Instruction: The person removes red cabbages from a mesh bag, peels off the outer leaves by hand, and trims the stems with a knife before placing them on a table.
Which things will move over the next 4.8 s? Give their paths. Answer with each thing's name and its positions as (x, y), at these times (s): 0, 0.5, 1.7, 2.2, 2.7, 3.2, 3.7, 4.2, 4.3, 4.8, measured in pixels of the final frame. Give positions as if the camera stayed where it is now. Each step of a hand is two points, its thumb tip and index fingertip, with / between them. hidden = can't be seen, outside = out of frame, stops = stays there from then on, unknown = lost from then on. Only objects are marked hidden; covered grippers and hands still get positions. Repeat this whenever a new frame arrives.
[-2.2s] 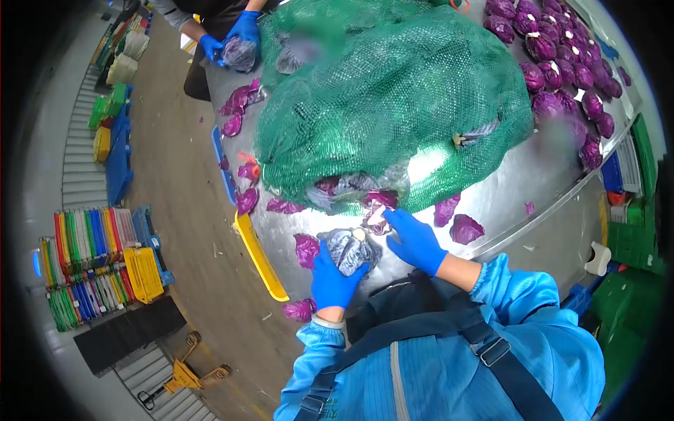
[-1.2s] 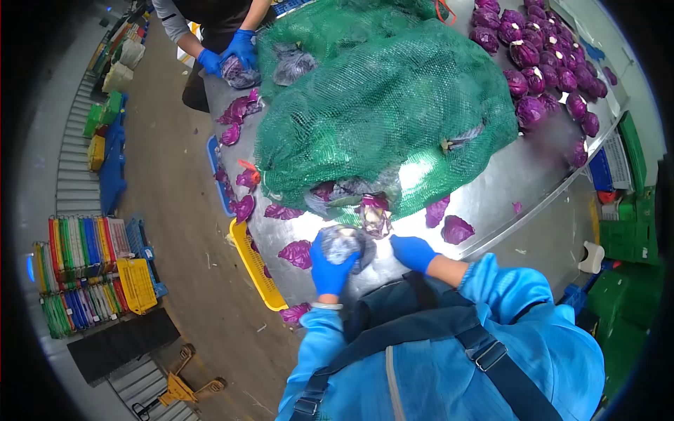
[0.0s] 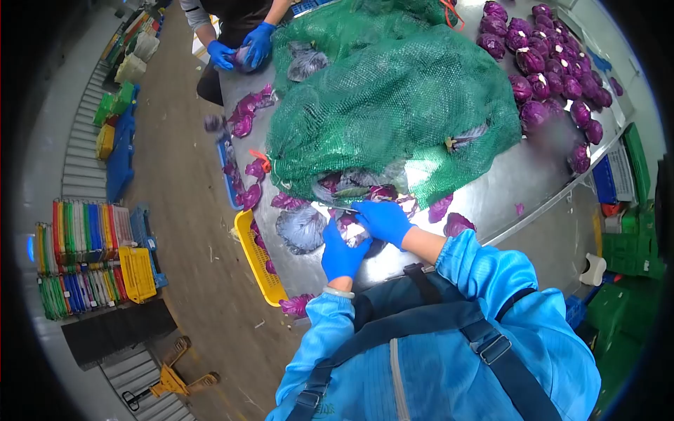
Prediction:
red cabbage: (352, 228) (345, 252) (360, 238) (358, 251) (351, 234) (354, 241) (352, 242) (359, 243) (352, 237) (350, 229)
curved knife: (339, 206) (357, 197) (348, 206) (340, 218) (352, 229) (353, 215) (358, 232) (352, 226) (365, 217) (353, 229)
left hand: (370, 240)/(332, 218) (356, 273)/(331, 243) (375, 250)/(335, 226) (362, 268)/(335, 234) (367, 239)/(338, 224) (370, 251)/(335, 228) (366, 253)/(334, 229) (363, 260)/(344, 222) (354, 251)/(329, 225) (368, 242)/(335, 218)
right hand: (359, 216)/(356, 206) (373, 202)/(374, 199) (366, 224)/(360, 212) (361, 230)/(356, 209) (374, 234)/(364, 221) (358, 222)/(357, 209) (365, 241)/(364, 218) (362, 242)/(363, 219) (360, 239)/(368, 222) (376, 238)/(367, 224)

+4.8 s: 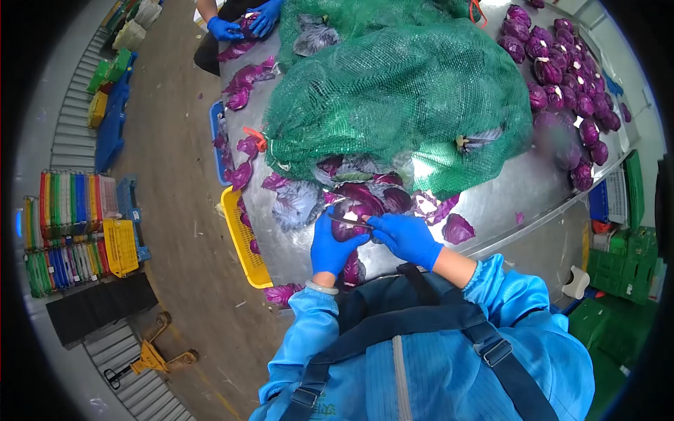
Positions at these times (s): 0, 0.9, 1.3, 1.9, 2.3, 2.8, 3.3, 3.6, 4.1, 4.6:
red cabbage: (349, 221) (355, 206) (359, 231) (360, 232) (356, 237) (347, 242) (346, 238) (349, 234) (337, 234) (339, 232)
curved knife: (352, 222) (351, 190) (351, 191) (355, 210) (369, 201) (379, 197) (359, 198) (366, 194) (378, 184) (389, 174)
left hand: (366, 237)/(332, 208) (371, 214)/(339, 197) (376, 246)/(341, 217) (382, 246)/(343, 215) (373, 251)/(336, 220) (364, 256)/(332, 223) (356, 259)/(325, 217) (361, 261)/(324, 210) (327, 258)/(315, 220) (313, 246)/(332, 215)
right hand: (375, 234)/(367, 218) (372, 204)/(363, 186) (359, 203)/(362, 188) (369, 233)/(375, 211) (376, 229)/(375, 208) (388, 216)/(384, 199) (386, 224)/(384, 206) (371, 220)/(380, 203) (382, 218)/(389, 192) (385, 215)/(392, 186)

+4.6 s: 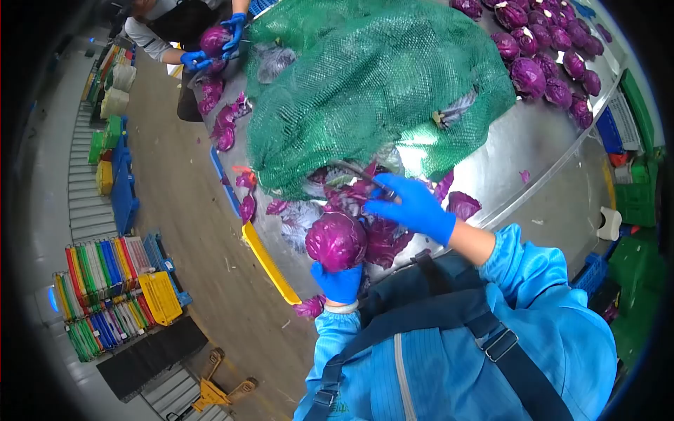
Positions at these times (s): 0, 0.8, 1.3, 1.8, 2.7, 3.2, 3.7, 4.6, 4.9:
red cabbage: (336, 241) (341, 241) (360, 232) (357, 223) (345, 233) (332, 239) (350, 229) (354, 236) (434, 199)
curved knife: (363, 176) (373, 196) (359, 214) (346, 211) (347, 202) (362, 189) (352, 199) (391, 174) (462, 202)
left hand: (313, 260)/(328, 226) (314, 245)/(334, 227) (375, 241)/(334, 223) (372, 231)/(333, 214) (367, 246)/(320, 226) (335, 261)/(314, 229) (352, 248)/(336, 220) (377, 271)/(346, 217) (426, 230)/(406, 182)
right hand: (368, 216)/(372, 186) (384, 218)/(383, 191) (372, 232)/(366, 210) (378, 217)/(358, 204) (367, 227)/(357, 197) (374, 211)/(376, 188) (382, 225)/(369, 201) (395, 214)/(388, 182) (463, 192)/(449, 189)

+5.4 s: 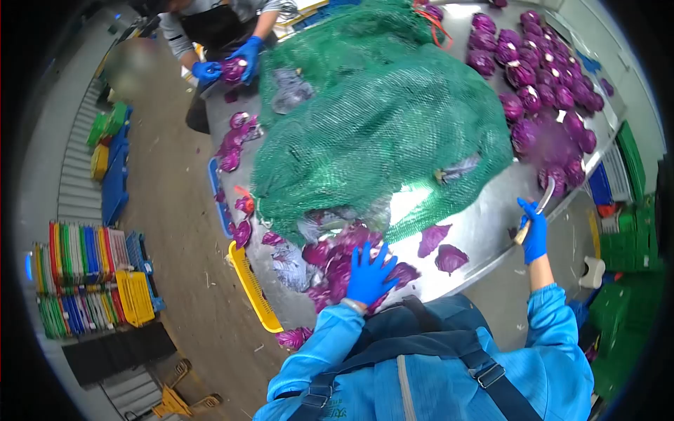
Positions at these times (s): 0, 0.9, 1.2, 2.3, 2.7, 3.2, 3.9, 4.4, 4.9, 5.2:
red cabbage: (459, 168) (446, 185) (429, 233) (333, 274) (334, 272) (336, 274) (340, 278) (351, 287) (345, 272) (346, 270)
curved knife: (539, 206) (465, 167) (443, 185) (361, 270) (351, 260) (348, 259) (344, 246) (349, 243) (345, 251) (335, 240)
left hand: (396, 281)/(396, 258) (407, 204)/(407, 192) (429, 219)/(405, 202) (350, 290)/(311, 263) (347, 290)/(312, 260) (348, 294)/(313, 264) (355, 286)/(321, 279) (353, 303)/(328, 274) (360, 281)/(325, 261) (359, 272)/(324, 259)
right hand: (526, 204)/(522, 200) (472, 185)/(465, 168) (446, 208)/(442, 194) (385, 284)/(377, 271) (369, 275)/(364, 268) (368, 270)/(366, 265) (360, 263)/(359, 253) (359, 260)/(352, 240) (363, 266)/(359, 250) (354, 253)/(350, 240)

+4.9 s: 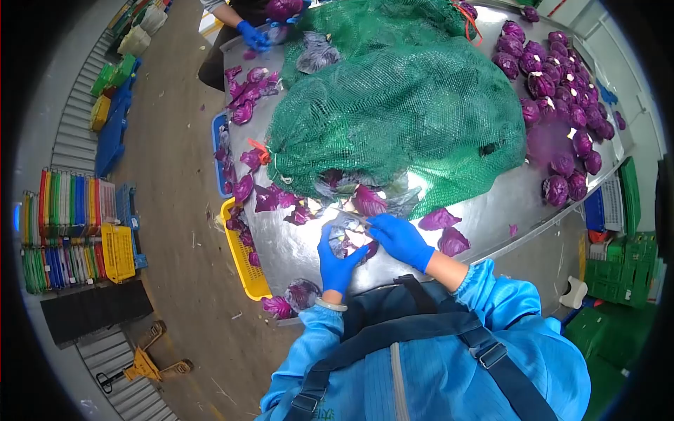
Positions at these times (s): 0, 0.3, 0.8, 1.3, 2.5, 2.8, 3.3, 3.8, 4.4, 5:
red cabbage: (349, 239) (349, 237) (357, 252) (357, 236) (358, 251) (347, 247) (349, 250) (356, 253) (360, 262) (365, 260)
curved knife: (354, 216) (344, 204) (365, 199) (366, 203) (361, 201) (360, 239) (352, 234) (379, 182) (372, 217) (351, 227)
left hand: (364, 249)/(330, 225) (364, 241)/(329, 223) (360, 272)/(343, 230) (368, 247)/(334, 221) (365, 271)/(344, 233) (360, 263)/(336, 241) (317, 240)/(317, 237) (356, 251)/(334, 234) (365, 267)/(324, 233) (377, 272)/(334, 231)
right hand: (370, 233)/(368, 217) (362, 220)/(359, 207) (376, 215)/(376, 196) (374, 216)/(373, 206) (366, 210)/(367, 197) (371, 247)/(372, 218) (373, 247)/(376, 232) (385, 209)/(390, 200) (374, 247)/(375, 227) (370, 239)/(369, 232)

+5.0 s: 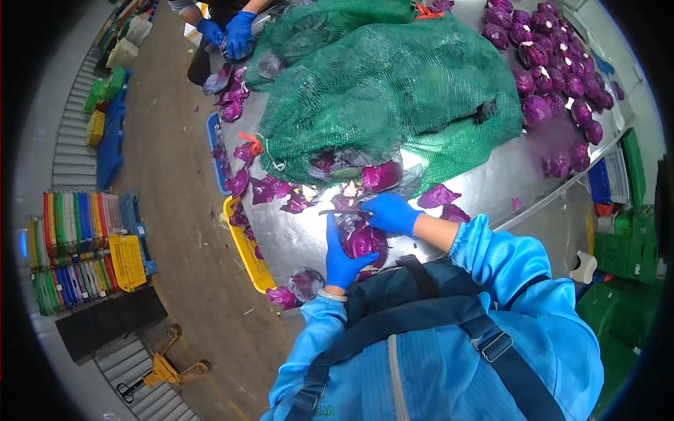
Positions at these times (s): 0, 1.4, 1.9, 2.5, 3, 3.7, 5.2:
red cabbage: (363, 243) (366, 248) (360, 255) (347, 240) (347, 237) (349, 241) (337, 231)
curved knife: (348, 212) (371, 226) (405, 191) (400, 173) (353, 209) (331, 210) (363, 191)
left hand: (376, 255)/(330, 217) (369, 262)/(344, 232) (373, 262)/(343, 230) (348, 259)/(323, 215) (315, 235)/(346, 223) (334, 236)/(327, 218) (367, 252)/(344, 219)
right hand: (368, 222)/(366, 215) (389, 235)/(390, 223) (410, 208)/(414, 197) (408, 192)/(411, 182) (355, 240)/(355, 212) (349, 235)/(344, 218) (367, 237)/(359, 193)

